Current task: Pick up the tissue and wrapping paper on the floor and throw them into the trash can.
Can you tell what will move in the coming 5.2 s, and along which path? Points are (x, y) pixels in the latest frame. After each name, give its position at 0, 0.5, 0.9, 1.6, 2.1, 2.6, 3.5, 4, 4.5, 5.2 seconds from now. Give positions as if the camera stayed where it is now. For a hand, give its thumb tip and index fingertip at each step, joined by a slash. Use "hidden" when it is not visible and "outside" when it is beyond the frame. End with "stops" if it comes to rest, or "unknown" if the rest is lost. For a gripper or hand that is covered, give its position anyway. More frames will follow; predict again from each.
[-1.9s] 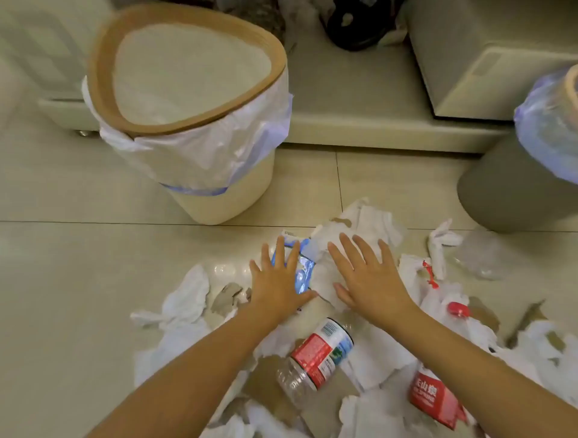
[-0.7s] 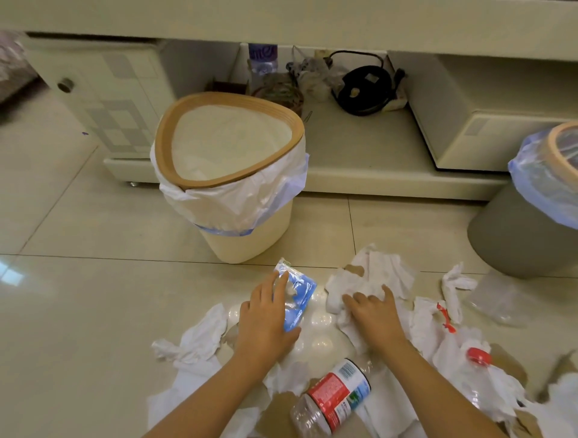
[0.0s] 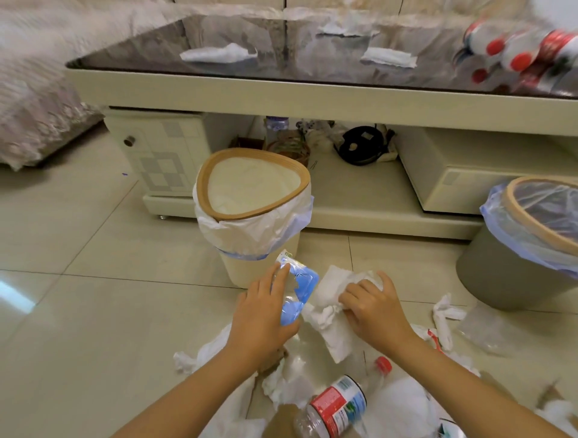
blue and white wrapper: (297, 285) (264, 171) (246, 206) hidden hidden hidden hidden hidden hidden hidden
large white tissue: (332, 307) (303, 213) (259, 172) (302, 296) (302, 296) (302, 296) (313, 288) (305, 302) (314, 304) (235, 181)
small white tissue piece: hidden (346, 289) (346, 289) (346, 289) (346, 289) (346, 289) (346, 289) (351, 270) (356, 245) (250, 104)
left hand: (303, 317)/(287, 263) (278, 199)/(253, 150) (238, 169)/(233, 144) (267, 212)/(254, 178) (284, 216)/(275, 199) (315, 243)/(310, 209) (307, 289)/(313, 277) (289, 323)/(299, 307) (283, 323)/(301, 296) (227, 202)/(236, 184)
right hand: (355, 301)/(351, 305) (322, 203)/(321, 202) (269, 163)/(266, 165) (278, 207)/(281, 183) (288, 231)/(290, 202) (329, 275)/(329, 250) (345, 308)/(349, 288) (359, 329)/(351, 312) (357, 295)/(341, 282) (280, 166)/(272, 157)

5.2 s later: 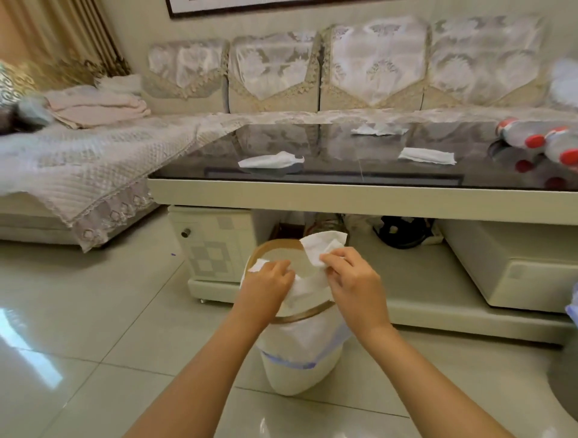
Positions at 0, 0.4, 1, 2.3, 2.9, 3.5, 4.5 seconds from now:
small white tissue piece: (323, 246) (318, 260) hidden hidden hidden hidden hidden
crumpled white tissue with tail: outside outside outside outside outside (283, 430) (293, 307)
left hand: (274, 301)/(284, 282) (288, 278)/(288, 240) (333, 391)/(337, 346) outside outside outside/(287, 433) (287, 279)/(293, 254)
right hand: (331, 268)/(323, 259) (305, 270)/(299, 258) (368, 381)/(361, 345) outside outside outside (302, 283)/(299, 262)

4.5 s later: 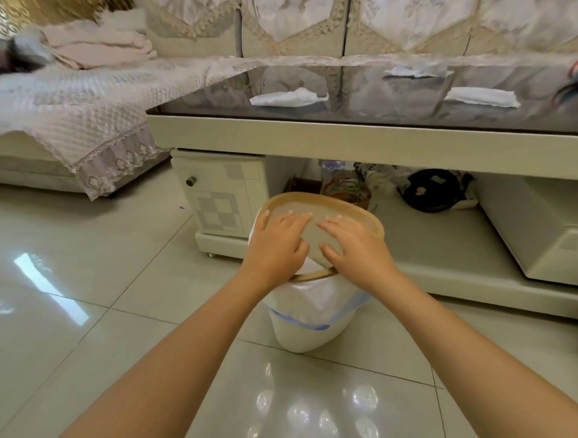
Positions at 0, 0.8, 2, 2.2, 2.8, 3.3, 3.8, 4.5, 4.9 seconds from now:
folded white tissue: outside outside outside (303, 416) (328, 215) hidden hidden hidden hidden
small crumpled white tissue: outside outside outside (351, 427) (355, 239) hidden hidden hidden hidden
left hand: (302, 235)/(311, 208) outside outside outside/(310, 406) (332, 240)/(340, 214) (301, 249)/(312, 241) (403, 394)/(403, 366) outside outside
right hand: (320, 241)/(317, 218) outside outside (373, 423)/(350, 408) (375, 240)/(359, 220) (346, 251)/(330, 222) outside/(469, 399) outside outside

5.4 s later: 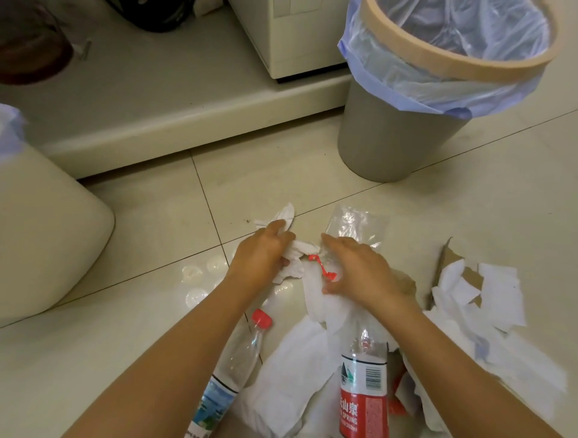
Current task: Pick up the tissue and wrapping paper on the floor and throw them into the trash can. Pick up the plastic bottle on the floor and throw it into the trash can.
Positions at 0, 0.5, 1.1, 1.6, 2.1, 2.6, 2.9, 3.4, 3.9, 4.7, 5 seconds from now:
twisted white tissue: (287, 235) (273, 253) (101, 208) hidden outside hidden hidden hidden hidden hidden hidden
clear plastic wrapper with tissue and red strip: (352, 237) (329, 251) (209, 242) outside outside hidden hidden hidden hidden hidden hidden
plastic bottle with red and landscape label: (217, 397) (217, 397) (217, 397) (217, 397) (217, 397) (217, 397) (217, 397) (217, 397) (258, 363) outside outside
plastic bottle with red and white label: (364, 387) (364, 387) (364, 387) (364, 387) (364, 387) (364, 387) (364, 387) (364, 387) (353, 386) outside outside
left hand: (280, 265)/(286, 243) (262, 279)/(262, 258) (100, 279)/(98, 231) outside outside outside (159, 354)/(142, 298) (243, 381)/(236, 322) (288, 340)/(257, 285) outside outside
right hand: (322, 283)/(323, 236) (332, 271)/(321, 270) (199, 255)/(178, 250) unknown

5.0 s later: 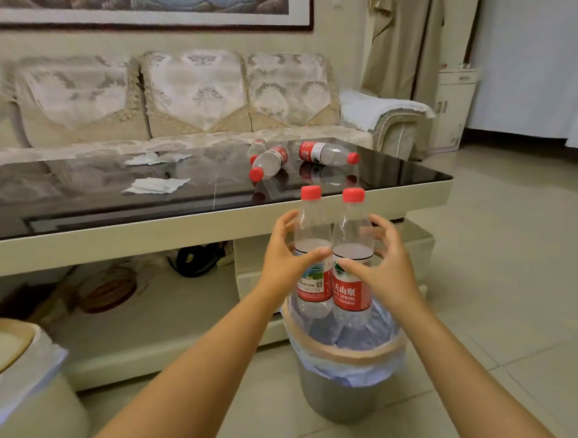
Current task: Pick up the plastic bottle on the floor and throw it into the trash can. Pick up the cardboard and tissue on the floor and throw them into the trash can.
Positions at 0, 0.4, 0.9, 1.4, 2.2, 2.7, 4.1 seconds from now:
plastic bottle with red and landscape label: (312, 256) (318, 321) hidden hidden hidden hidden hidden
plastic bottle with red and white label: (352, 262) (351, 339) stops
left hand: (332, 250)/(303, 212) (334, 308)/(304, 269) outside/(337, 427) outside outside outside outside
right hand: (339, 260)/(367, 215) (341, 309)/(361, 271) outside outside outside outside outside

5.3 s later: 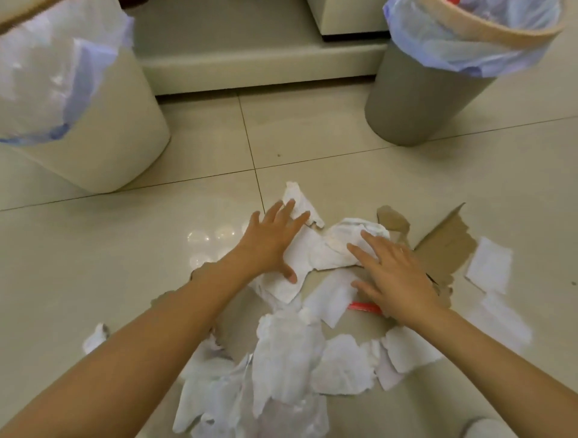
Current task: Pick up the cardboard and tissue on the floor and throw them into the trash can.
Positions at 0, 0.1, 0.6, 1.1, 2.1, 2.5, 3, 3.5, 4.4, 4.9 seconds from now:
long white tissue sheet: (291, 262) (291, 262) (271, 260) (280, 273) outside outside hidden hidden hidden hidden
rounded crumpled white tissue: (348, 242) (348, 242) (338, 254) (322, 281) outside outside hidden hidden hidden hidden
torn brown cardboard pieces: (226, 316) (226, 316) (226, 316) (226, 316) (226, 316) (226, 316) (226, 316) (226, 316) (214, 294) (192, 284)
left hand: (296, 279)/(306, 210) (296, 275)/(315, 207) (255, 254)/(261, 243) (250, 278)/(269, 271) outside outside (106, 153)/(81, 104) (222, 324)/(201, 278) (243, 320)/(220, 272) (196, 282)/(183, 279)
right hand: (354, 286)/(352, 249) (349, 278)/(351, 235) (315, 308)/(309, 251) (338, 306)/(326, 294) outside outside (131, 140)/(119, 94) (255, 314)/(255, 282) (266, 336)/(261, 275) (243, 311)/(242, 251)

